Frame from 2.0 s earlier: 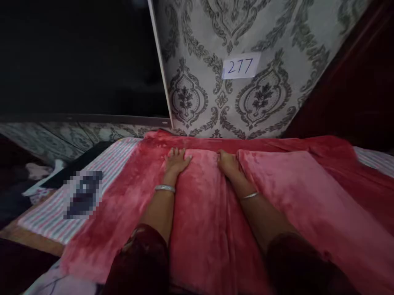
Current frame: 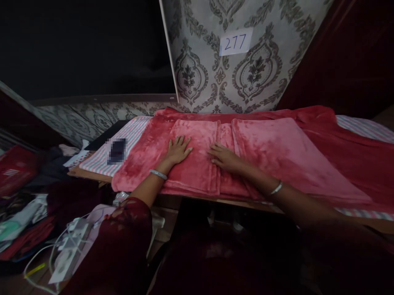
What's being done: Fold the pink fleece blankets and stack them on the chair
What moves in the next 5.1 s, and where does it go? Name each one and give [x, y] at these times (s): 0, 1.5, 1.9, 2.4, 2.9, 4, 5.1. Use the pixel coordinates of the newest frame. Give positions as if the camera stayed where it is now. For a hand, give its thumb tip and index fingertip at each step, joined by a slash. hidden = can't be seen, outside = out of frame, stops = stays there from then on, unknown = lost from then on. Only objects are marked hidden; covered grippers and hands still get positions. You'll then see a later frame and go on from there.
pink fleece blanket: [239, 154] [239, 154] [239, 154] [233, 154] hidden [267, 156] [227, 148]
left hand: [191, 148]/[189, 138] [185, 170]/[181, 153] [161, 159]/[157, 156] [169, 152]/[163, 151] [181, 144]/[182, 146] [238, 138]/[232, 136] unknown
right hand: [211, 161]/[205, 152] [198, 167]/[203, 150] [197, 167]/[202, 150] [178, 143]/[184, 132] unknown

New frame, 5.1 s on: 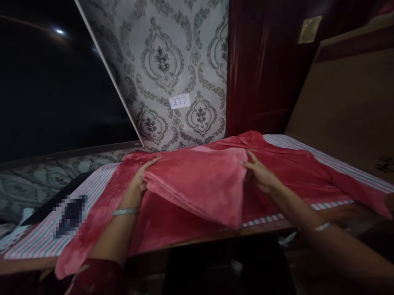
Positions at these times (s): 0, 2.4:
pink fleece blanket: [198, 180] [189, 189]
right hand: [236, 164]/[242, 151] [233, 186]/[232, 180]

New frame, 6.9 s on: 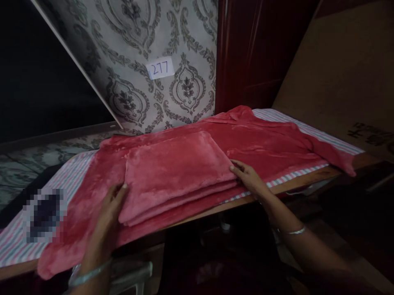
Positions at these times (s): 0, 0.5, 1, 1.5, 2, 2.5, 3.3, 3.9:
left hand: [126, 185]/[127, 182] [134, 223]/[119, 207] [130, 223]/[133, 206] [124, 227]/[127, 215] [157, 179]/[150, 161] [170, 188]/[162, 171] [159, 204]/[145, 189] [161, 205]/[147, 190]
right hand: [229, 167]/[225, 162] [232, 179]/[231, 168] unknown

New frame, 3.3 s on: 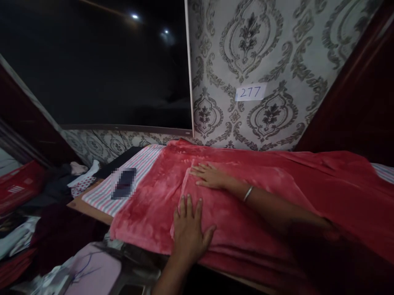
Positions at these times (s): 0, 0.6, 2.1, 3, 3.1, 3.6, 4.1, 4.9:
left hand: [209, 224]/[200, 200] [211, 227]/[201, 201] [196, 171]/[191, 165] [255, 181]/[252, 168] [258, 185]/[254, 169] [258, 215]/[254, 193] [236, 236]/[238, 216] [214, 214]/[212, 196]
right hand: [195, 185]/[189, 173] [195, 174]/[193, 165] [239, 193]/[238, 180] [259, 187]/[261, 175] [260, 187]/[262, 175] [261, 188]/[263, 176] [260, 193]/[260, 179] [276, 246]/[266, 222]

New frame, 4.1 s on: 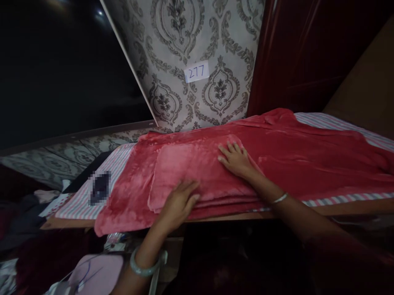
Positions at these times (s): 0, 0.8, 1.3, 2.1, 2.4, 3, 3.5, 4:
left hand: [199, 194]/[201, 180] [185, 186]/[182, 173] [233, 200]/[231, 176] [229, 205]/[233, 183] [230, 204]/[233, 183] [227, 200]/[231, 184] [221, 150]/[218, 141] [215, 155]/[214, 144]
right hand: [218, 159]/[218, 148] [230, 192]/[224, 178] [217, 146]/[212, 135] [220, 140]/[219, 138] [218, 139]/[218, 136] [220, 156]/[220, 145] [221, 163]/[222, 151] [223, 162]/[224, 150]

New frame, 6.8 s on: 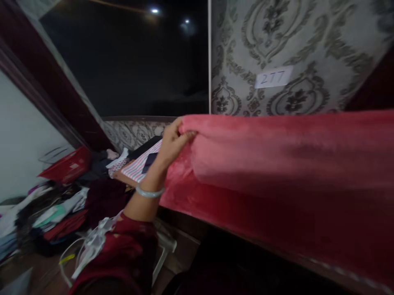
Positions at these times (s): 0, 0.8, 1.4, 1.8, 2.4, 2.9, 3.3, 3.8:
pink fleece blanket: [289, 152] [254, 195] [252, 194] [252, 190] [253, 186] stops
left hand: [198, 131]/[196, 125] [212, 151]/[209, 154] [210, 149]/[209, 153] unknown

